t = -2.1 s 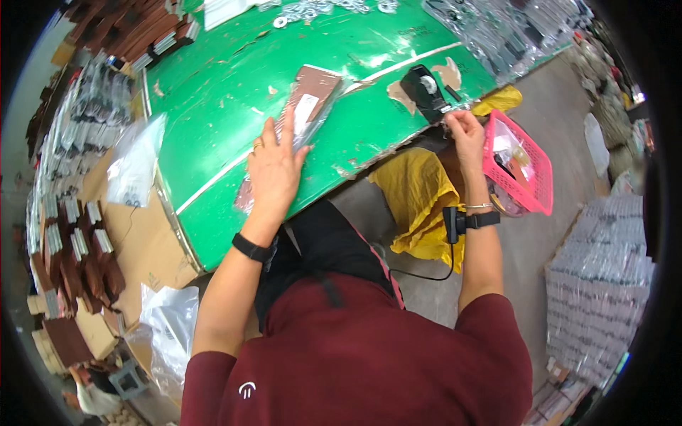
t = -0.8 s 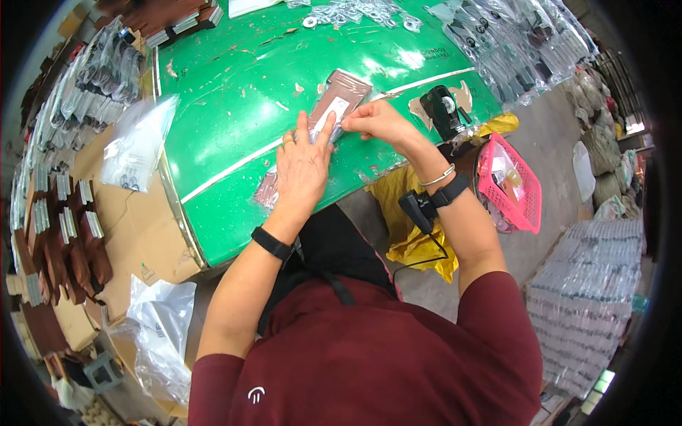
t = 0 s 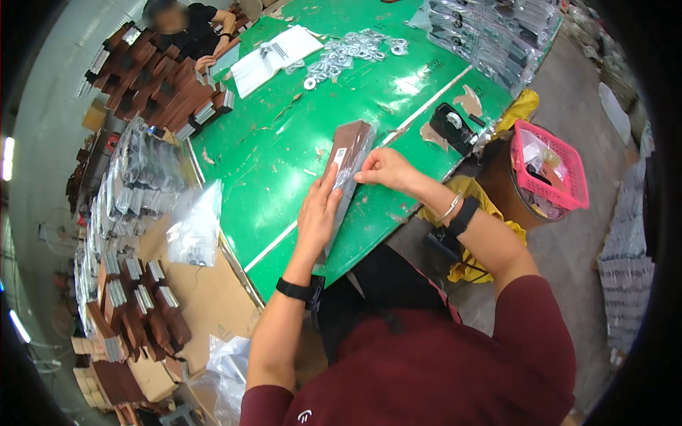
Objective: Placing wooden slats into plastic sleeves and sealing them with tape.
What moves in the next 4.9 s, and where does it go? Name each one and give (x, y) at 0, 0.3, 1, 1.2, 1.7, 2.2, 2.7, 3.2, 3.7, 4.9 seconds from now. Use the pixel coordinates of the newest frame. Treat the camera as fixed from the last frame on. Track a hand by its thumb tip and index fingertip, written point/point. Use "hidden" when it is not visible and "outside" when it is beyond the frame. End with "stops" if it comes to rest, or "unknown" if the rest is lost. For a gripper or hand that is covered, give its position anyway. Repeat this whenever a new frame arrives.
plastic-wrapped wooden slat package: (341, 183) (336, 193) (324, 216) (327, 215) (354, 252) (475, 28) outside hidden hidden hidden
small translucent plastic bag: (241, 367) (241, 367) (241, 367) (241, 367) (241, 367) (241, 367) (241, 367) (241, 367) (241, 367) (251, 309)
left hand: (337, 191)/(333, 163) (330, 194)/(328, 173) (324, 231)/(290, 202) (341, 244)/(306, 198) (344, 320)/(324, 250) (431, 167)/(364, 76) (340, 243)/(320, 209) (363, 363)/(457, 334) outside/(244, 366) (220, 329)/(223, 324)
right hand: (356, 179)/(367, 173) (348, 181)/(363, 175) (345, 207)/(341, 192) (356, 212)/(348, 184) (400, 244)/(390, 188) (455, 147)/(493, 73) outside (410, 72)/(396, 60) (282, 296)/(268, 291) (253, 286)/(253, 285)

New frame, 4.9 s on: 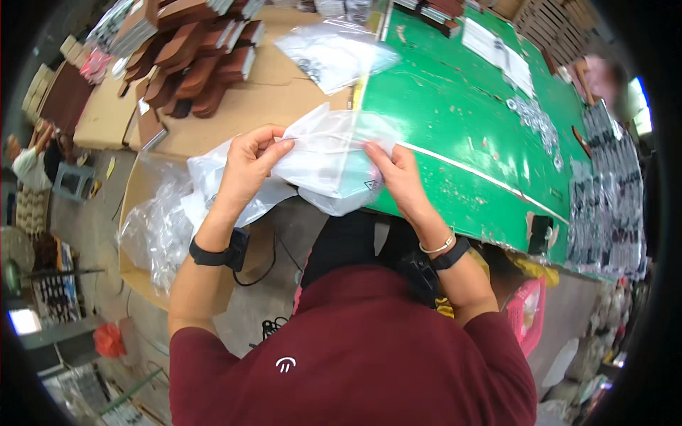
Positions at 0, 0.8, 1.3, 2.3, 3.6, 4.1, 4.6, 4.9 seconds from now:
small translucent plastic bag: (332, 160) (417, 182) (419, 177) (421, 167) (431, 146) (422, 161) (437, 138) (441, 141)
brown wooden slat with white label: (136, 27) (136, 27) (136, 27) (143, 8) (418, 166) (445, 134) (488, 111) (494, 127)
brown wooden slat: hidden hidden hidden (156, 21) (407, 177) (431, 171) stops
left hand: (288, 142)/(291, 140) (402, 205)/(415, 152) (400, 199)/(427, 138) (140, 36)/(122, 44) (394, 222)/(405, 215) (392, 134)/(391, 125) (401, 119)/(394, 95) (422, 125)/(417, 114)
right hand: (366, 148)/(357, 146) (469, 171)/(474, 166) (439, 155)/(444, 129) (426, 168)/(428, 141) (431, 204)/(438, 157) (450, 197)/(470, 144) (467, 171)/(487, 133) (475, 178)/(497, 144)

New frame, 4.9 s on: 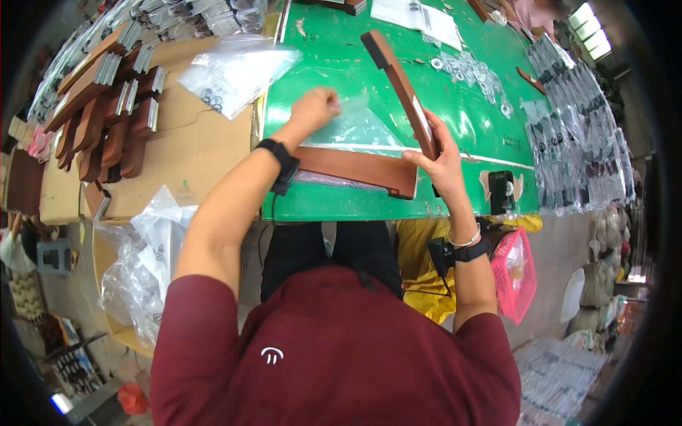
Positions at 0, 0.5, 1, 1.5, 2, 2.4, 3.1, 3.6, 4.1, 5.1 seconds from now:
small translucent plastic bag: (354, 130) (339, 195) (351, 170) (380, 152) stops
brown wooden slat with white label: (407, 98) (334, 160) (352, 139) (378, 125) stops
brown wooden slat: (346, 167) (346, 167) (341, 149) (369, 133) (384, 140) stops
large clear plastic sleeve: (237, 72) (237, 72) (237, 72) (240, 71) (239, 83) (231, 132) (235, 61) (269, 104) (264, 140) (264, 144)
large clear plastic sleeve: hidden hidden hidden hidden (233, 90) (225, 139) (234, 68) (242, 121) (233, 156) (236, 121)
left hand: (338, 116)/(331, 107) (321, 217)/(327, 211) (274, 184)/(277, 178) (246, 88)/(233, 75) (224, 92)/(221, 93) (214, 167)/(212, 167) (253, 105)/(233, 90) (255, 181)/(276, 178) (246, 163)/(233, 127) (249, 126)/(257, 97)
right hand: (403, 157)/(421, 114) (359, 190)/(358, 139) (377, 173)/(374, 127) (392, 139)/(401, 103) (332, 133)/(332, 110) (279, 92)/(263, 118) (165, 8)/(170, 1) (229, 158)/(232, 154) (279, 127)/(283, 105) (274, 188)/(259, 158)

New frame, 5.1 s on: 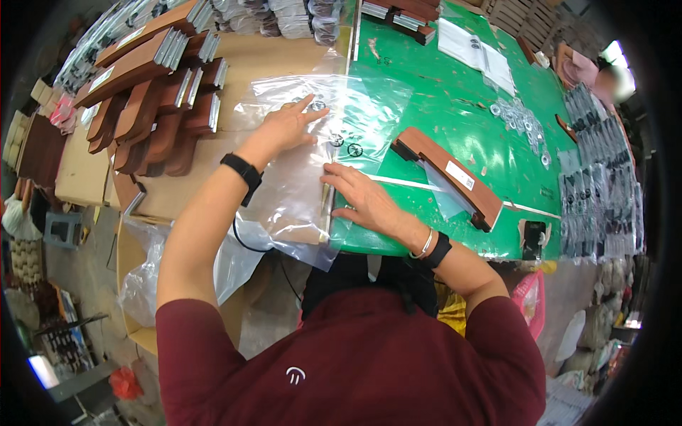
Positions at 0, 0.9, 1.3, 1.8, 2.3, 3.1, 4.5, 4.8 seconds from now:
large clear plastic sleeve: (330, 165) (344, 159) (345, 161) (358, 143) (356, 143) (357, 121) (342, 144) (342, 146)
large clear plastic sleeve: (298, 133) (283, 124) (281, 145) (287, 136) (278, 131) (276, 109) stops
left hand: (311, 142)/(323, 112) (268, 147)/(275, 117) (245, 130)/(264, 107) (237, 127)/(263, 107) (234, 129)/(261, 106) (233, 133)/(256, 111) (325, 176)/(327, 178) (316, 176)/(310, 173)
right hand: (335, 212)/(325, 179) (372, 72)/(376, 59) (381, 73)/(386, 67) (414, 70)/(417, 68) (402, 63)/(402, 65) (352, 121)/(354, 110) (320, 202)/(328, 182) (382, 159)/(375, 157)

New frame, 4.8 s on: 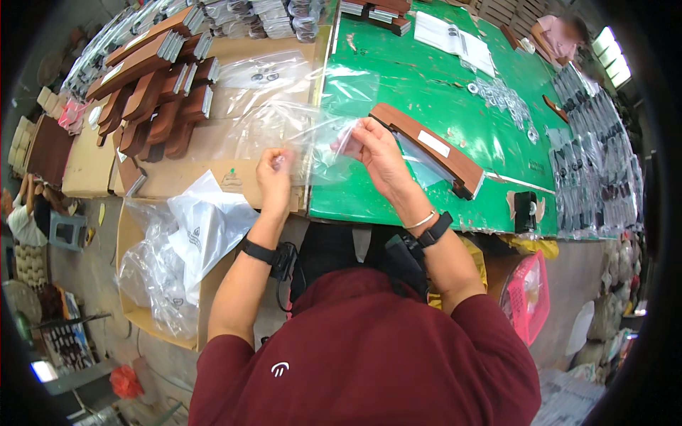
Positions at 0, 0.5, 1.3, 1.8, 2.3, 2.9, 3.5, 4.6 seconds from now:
small translucent plastic bag: (422, 162) (422, 162) (422, 142) (417, 153) (367, 192) (385, 145) (373, 152) (396, 152)
brown wooden slat with white label: (430, 143) (430, 143) (412, 153) (405, 171) (383, 180) (403, 141) (392, 156) (416, 156)
brown wooden slat: (425, 151) (425, 151) (419, 143) (413, 158) (394, 176) (391, 141) (376, 154) (400, 154)
large clear plastic sleeve: (320, 126) (354, 94) (312, 88) (293, 92) (329, 86) (396, 120) (391, 116) (396, 128)
left hand: (297, 153)/(292, 152) (309, 86)/(316, 82) (299, 93)/(296, 91) (289, 87)/(280, 73) (367, 130)/(378, 97) (397, 222)/(431, 198) (369, 111)/(364, 98) (379, 177)/(363, 143)
right hand: (352, 129)/(347, 129) (413, 99)/(404, 91) (436, 183)/(452, 156) (436, 203)/(445, 171) (396, 209)/(399, 189) (412, 189)/(404, 182) (400, 201)/(393, 191) (412, 202)/(419, 179)

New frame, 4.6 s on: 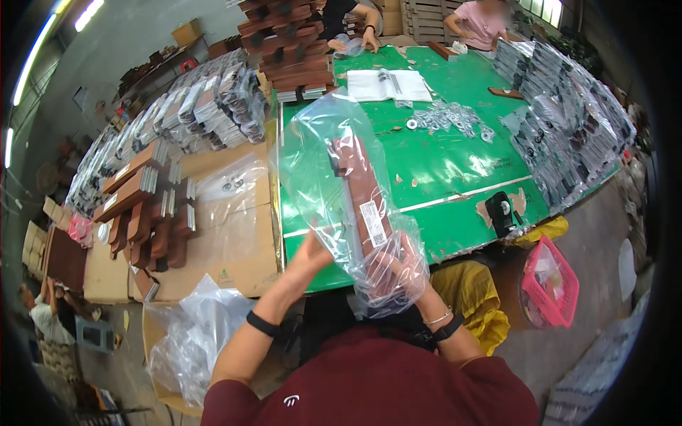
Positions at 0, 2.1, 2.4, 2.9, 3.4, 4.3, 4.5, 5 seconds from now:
small translucent plastic bag: (350, 218) (349, 224) (349, 222) (343, 226) (337, 231) (337, 231) (337, 231) (350, 234)
brown wooden slat with white label: (370, 215) (349, 227) (348, 225) (352, 209) (344, 216) (343, 226) stops
brown wooden slat: (355, 218) (347, 215) (346, 214) (353, 220) (347, 230) (343, 240) (341, 238) (348, 237)
large clear plastic sleeve: (346, 197) (358, 190) (364, 192) (385, 229) (360, 249) (371, 248) (371, 248) (368, 252)
left hand: (335, 248)/(323, 220) (255, 198)/(266, 199) (262, 192)/(276, 199) (308, 265)/(310, 266) (368, 268)/(373, 249) (420, 234)/(414, 220) (417, 226)/(416, 210) (279, 234)/(276, 235)
right hand: (375, 257)/(380, 234) (440, 96)/(442, 110) (451, 107)/(458, 121) (495, 203)/(494, 209) (416, 208)/(417, 197) (433, 215)/(432, 196) (425, 204)/(421, 186) (402, 186)/(402, 183)

